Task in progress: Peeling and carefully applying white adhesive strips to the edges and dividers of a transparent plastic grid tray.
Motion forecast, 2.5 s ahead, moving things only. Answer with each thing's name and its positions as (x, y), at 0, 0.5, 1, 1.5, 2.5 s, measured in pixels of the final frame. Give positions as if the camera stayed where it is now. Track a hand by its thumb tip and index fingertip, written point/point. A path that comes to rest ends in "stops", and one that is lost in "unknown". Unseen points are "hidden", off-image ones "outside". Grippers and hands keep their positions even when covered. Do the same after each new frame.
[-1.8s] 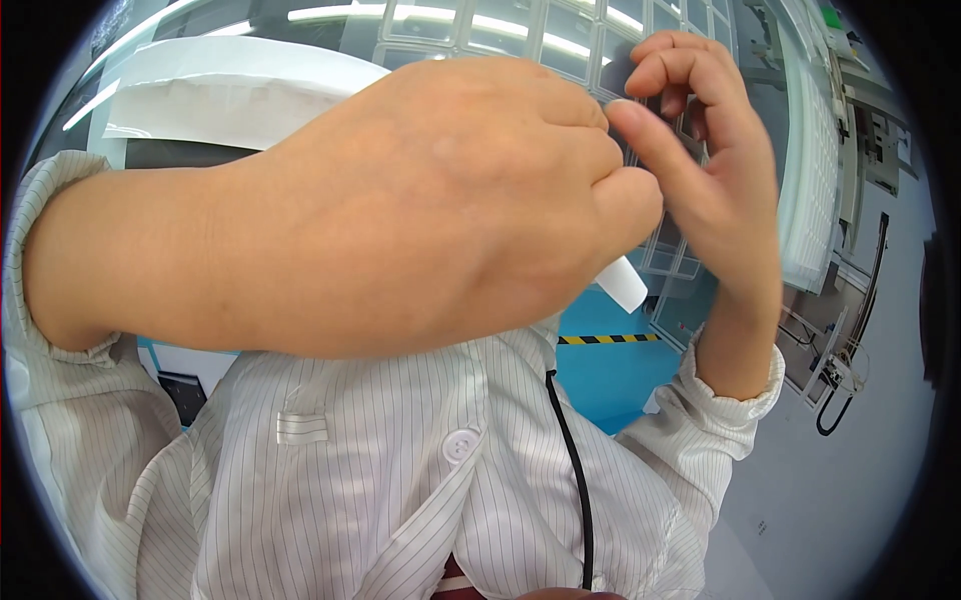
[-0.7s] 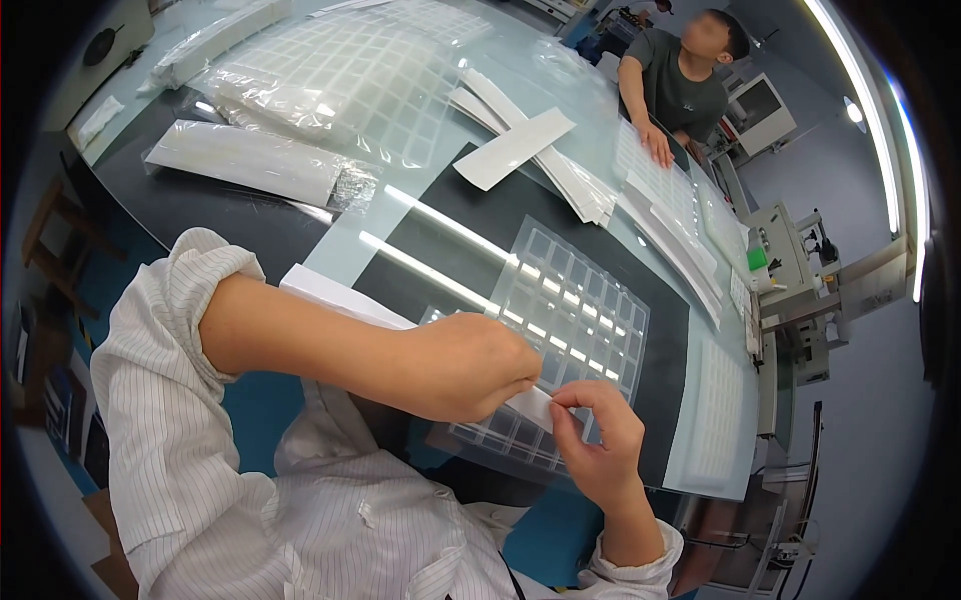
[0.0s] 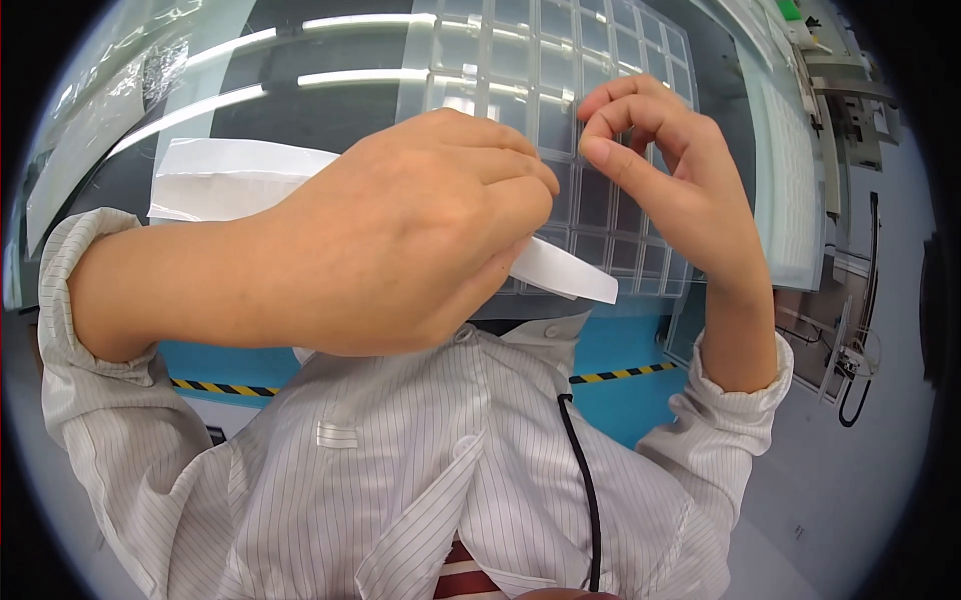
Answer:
long white adhesive-strip backing sheet: (544, 265) (547, 282) (538, 283) (559, 282) (554, 220)
left hand: (500, 233)/(512, 229) (488, 252)/(500, 243) (482, 247)/(488, 238) (485, 253)/(509, 235) (524, 197)/(528, 190)
right hand: (593, 149)/(598, 150) (582, 173)/(589, 168) (579, 168)/(589, 161) (597, 159)/(597, 159) (586, 206)/(584, 184)

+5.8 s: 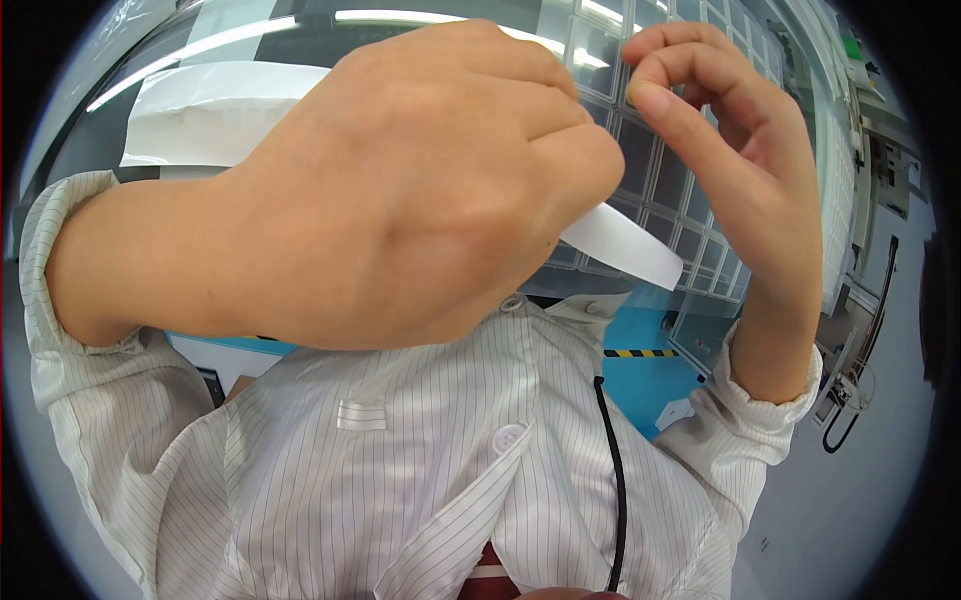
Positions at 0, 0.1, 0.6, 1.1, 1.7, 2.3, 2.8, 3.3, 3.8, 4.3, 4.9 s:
long white adhesive-strip backing sheet: (604, 235) (601, 234) (582, 249) (564, 249) (610, 203) (638, 147) (705, 196) (681, 280) (660, 265) (659, 257) (651, 258)
left hand: (549, 181)/(588, 167) (547, 180)/(587, 165) (522, 207)/(552, 186) (485, 215)/(501, 193) (475, 144)/(483, 127) (631, 116)/(630, 101) (681, 165)/(690, 153) (615, 236)/(635, 230) (592, 222)/(604, 219) (583, 212)/(598, 205) (578, 216)/(591, 206)
right hand: (651, 94)/(646, 91) (620, 84)/(630, 87) (604, 87)/(619, 97) (581, 91)/(602, 95) (609, 61)/(618, 68) (673, 152)/(683, 95) (732, 218)/(744, 196) (724, 172)/(722, 166) (692, 159)/(690, 147) (686, 148)/(693, 134) (692, 140)/(686, 132)

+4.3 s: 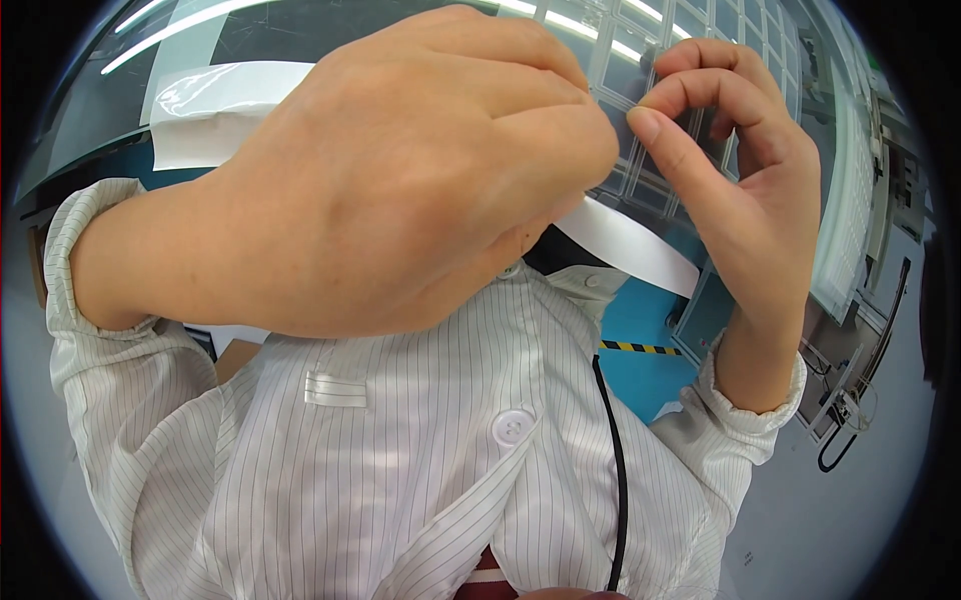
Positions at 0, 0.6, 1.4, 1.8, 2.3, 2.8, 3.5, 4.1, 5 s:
long white adhesive-strip backing sheet: (604, 231) (590, 231) (614, 183) (565, 213) (558, 180) (556, 167) (560, 182) (551, 174) (655, 192)
left hand: (524, 187)/(533, 179) (515, 191)/(521, 180) (618, 167)/(633, 150) (522, 178)/(533, 158) (498, 141)/(509, 118) (478, 142)/(491, 116) (472, 161)/(484, 130) (467, 153)/(476, 128) (598, 157)/(619, 145)
right hand: (647, 123)/(656, 107) (653, 114)/(649, 106) (653, 174)/(664, 145) (665, 110)/(658, 96) (608, 71)/(610, 68) unknown

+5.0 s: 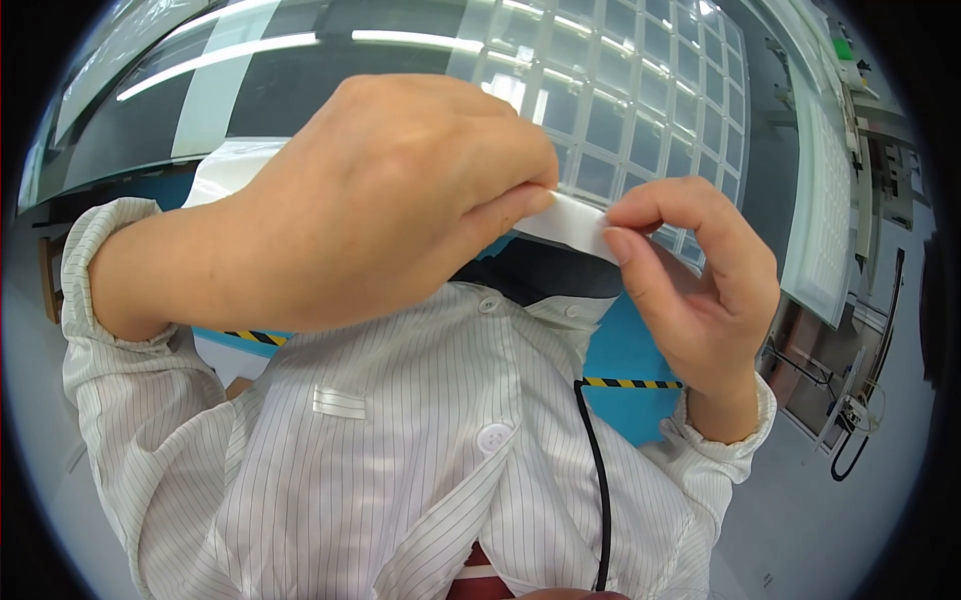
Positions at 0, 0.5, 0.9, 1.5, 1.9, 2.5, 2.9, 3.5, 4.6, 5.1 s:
long white adhesive-strip backing sheet: (568, 222) (552, 278) (534, 283) (542, 280) (550, 278) (569, 254) (596, 242) (546, 287) (532, 276) (534, 273)
left hand: (505, 198)/(520, 183) (482, 244)/(493, 227) (449, 256)/(463, 232) (445, 248)/(462, 225) (453, 243)/(475, 223) (485, 226)/(499, 210) (526, 237)/(542, 225) (486, 251)/(491, 236) (490, 227)/(495, 216) (501, 224)/(501, 212)
right hand: (618, 235)/(624, 212) (598, 155)/(600, 149) (563, 157)/(573, 155) (565, 157)/(574, 148) (582, 149)/(583, 144) (596, 147)/(606, 121) (636, 235)/(633, 217) (580, 150)/(597, 162) (558, 141)/(578, 154) (564, 148)/(582, 150)

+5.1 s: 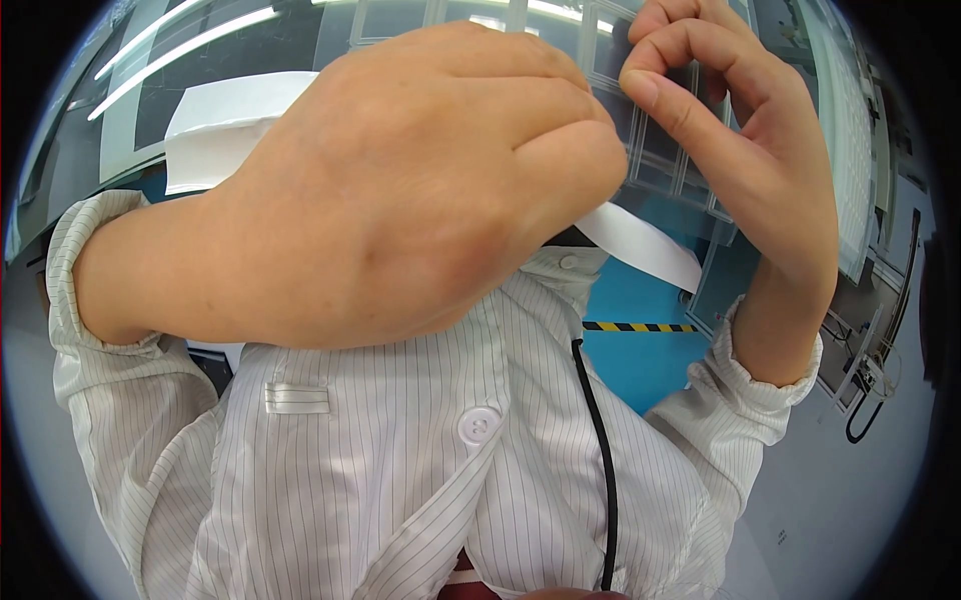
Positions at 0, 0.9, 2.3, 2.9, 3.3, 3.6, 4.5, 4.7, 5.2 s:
long white adhesive-strip backing sheet: (617, 232) (632, 230) (639, 236) (765, 282) (763, 251) (782, 257) (754, 230) (754, 228) (738, 247)
left hand: (572, 176)/(581, 164) (584, 169)/(607, 159) (576, 213)/(592, 194) (690, 216)/(722, 213) (701, 193)/(733, 187) (718, 195)/(746, 191) (697, 171)/(720, 163) (702, 174)/(726, 166) (691, 194)/(719, 192)
right hand: (630, 94)/(649, 97) (645, 93)/(667, 91) (677, 247)/(694, 227) (779, 128)/(771, 129) (759, 119)/(756, 122) (748, 100)/(751, 103) (750, 100)/(751, 104) (746, 98)/(754, 98) (752, 254)/(769, 233)

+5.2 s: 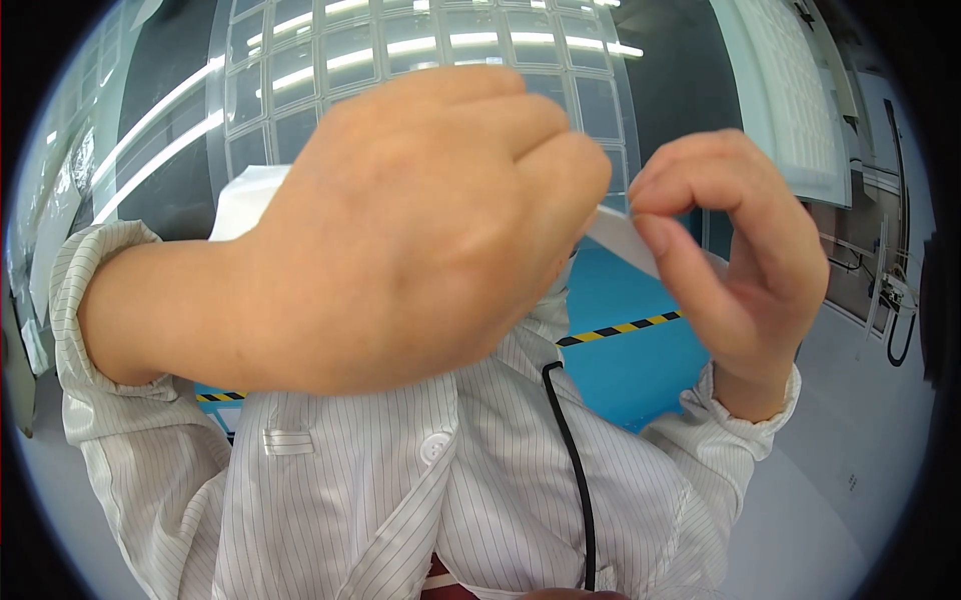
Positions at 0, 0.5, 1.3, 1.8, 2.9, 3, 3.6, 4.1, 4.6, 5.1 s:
long white adhesive-strip backing sheet: (616, 234) (628, 304) (629, 256) (630, 255) (548, 177) (542, 201) (574, 247) (646, 213) (654, 215) (641, 223)
left hand: (542, 205)/(558, 194) (501, 280)/(516, 262) (497, 256)/(500, 226) (492, 245)/(504, 220) (468, 181)/(473, 154) (463, 179)/(467, 154) (495, 215)/(508, 204) (569, 185)/(592, 174) (577, 191)/(600, 177) (552, 205)/(571, 188)
right hand: (652, 230)/(653, 205) (631, 139)/(628, 140) (564, 109)/(578, 106) (560, 113)/(573, 104) (597, 187)/(594, 148) (600, 196)/(596, 161) (612, 109)/(618, 112) (648, 103)/(660, 104) (645, 105)/(659, 99) (645, 100)/(648, 101)

